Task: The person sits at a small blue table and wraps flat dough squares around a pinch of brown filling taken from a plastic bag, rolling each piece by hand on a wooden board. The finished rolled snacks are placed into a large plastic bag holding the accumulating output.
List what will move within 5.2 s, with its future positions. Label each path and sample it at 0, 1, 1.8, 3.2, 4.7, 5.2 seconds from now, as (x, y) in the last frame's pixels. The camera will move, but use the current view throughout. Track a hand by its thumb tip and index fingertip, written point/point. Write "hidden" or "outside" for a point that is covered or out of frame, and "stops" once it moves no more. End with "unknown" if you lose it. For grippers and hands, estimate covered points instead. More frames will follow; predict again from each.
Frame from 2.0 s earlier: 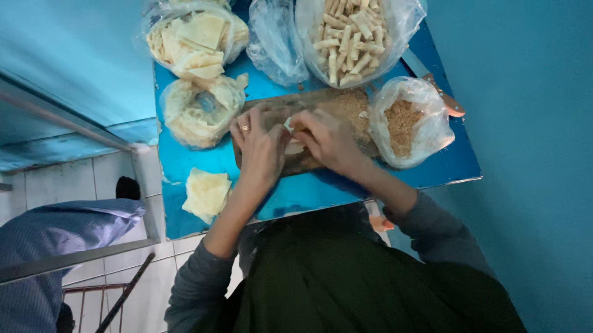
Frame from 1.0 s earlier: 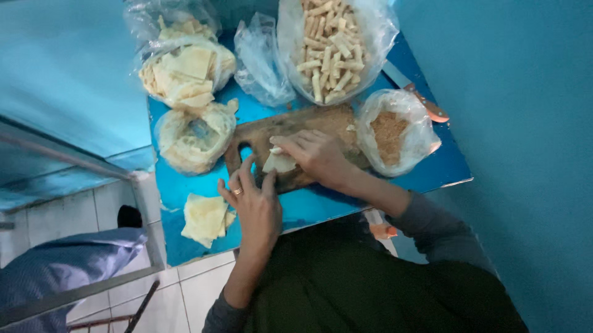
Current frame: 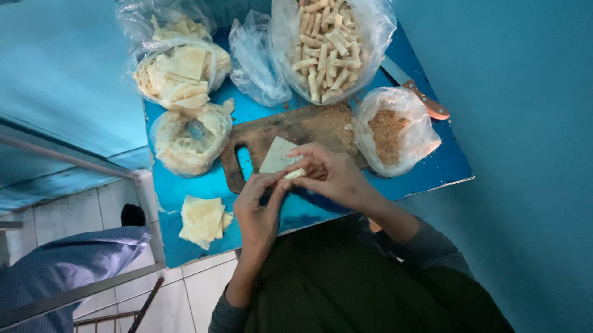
left hand: (286, 184)/(281, 176) (266, 172)/(251, 163) (266, 174)/(256, 167) (277, 165)/(277, 149) (279, 165)/(276, 157) (279, 153)/(269, 143)
right hand: (299, 182)/(292, 154) (351, 78)/(349, 33) (386, 135)/(397, 118) (305, 153)/(298, 130) (299, 166)/(290, 139) (287, 152)/(286, 138)

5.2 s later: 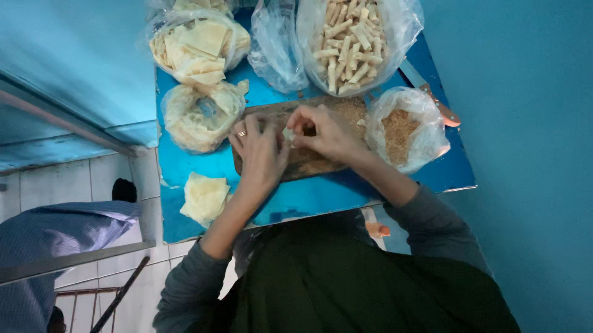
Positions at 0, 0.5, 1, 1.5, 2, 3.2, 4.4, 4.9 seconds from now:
large plastic bag of rolled snacks: (354, 43) (354, 43) (354, 43) (354, 43) (354, 43) (354, 43) outside outside
left hand: (285, 143)/(277, 131) (280, 149)/(278, 139) (286, 157)/(283, 147) (288, 156)/(286, 142) (284, 150)/(283, 143) (253, 149)/(251, 132) outside outside
right hand: (294, 143)/(295, 129) (298, 143)/(297, 130) (299, 161)/(300, 149) (299, 158)/(299, 145) (300, 153)/(298, 141) (353, 47)/(357, 27) outside outside

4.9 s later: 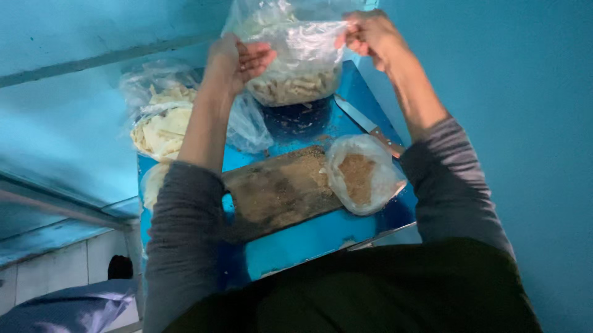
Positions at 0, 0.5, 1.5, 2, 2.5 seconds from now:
large plastic bag of rolled snacks: (292, 57) (305, 89) (304, 97) stops
small stack of dough squares: (188, 268) (188, 268) (188, 268) (199, 256) (196, 263)
left hand: (241, 17)/(278, 33) (274, 120)/(294, 135) (227, 208)/(214, 180) (207, 259)/(183, 248) (200, 272)/(168, 237)
right hand: (348, 10)/(341, 39) (355, 106)/(359, 129) (384, 164)/(391, 143) (294, 210)/(295, 182) (208, 278)/(191, 227)

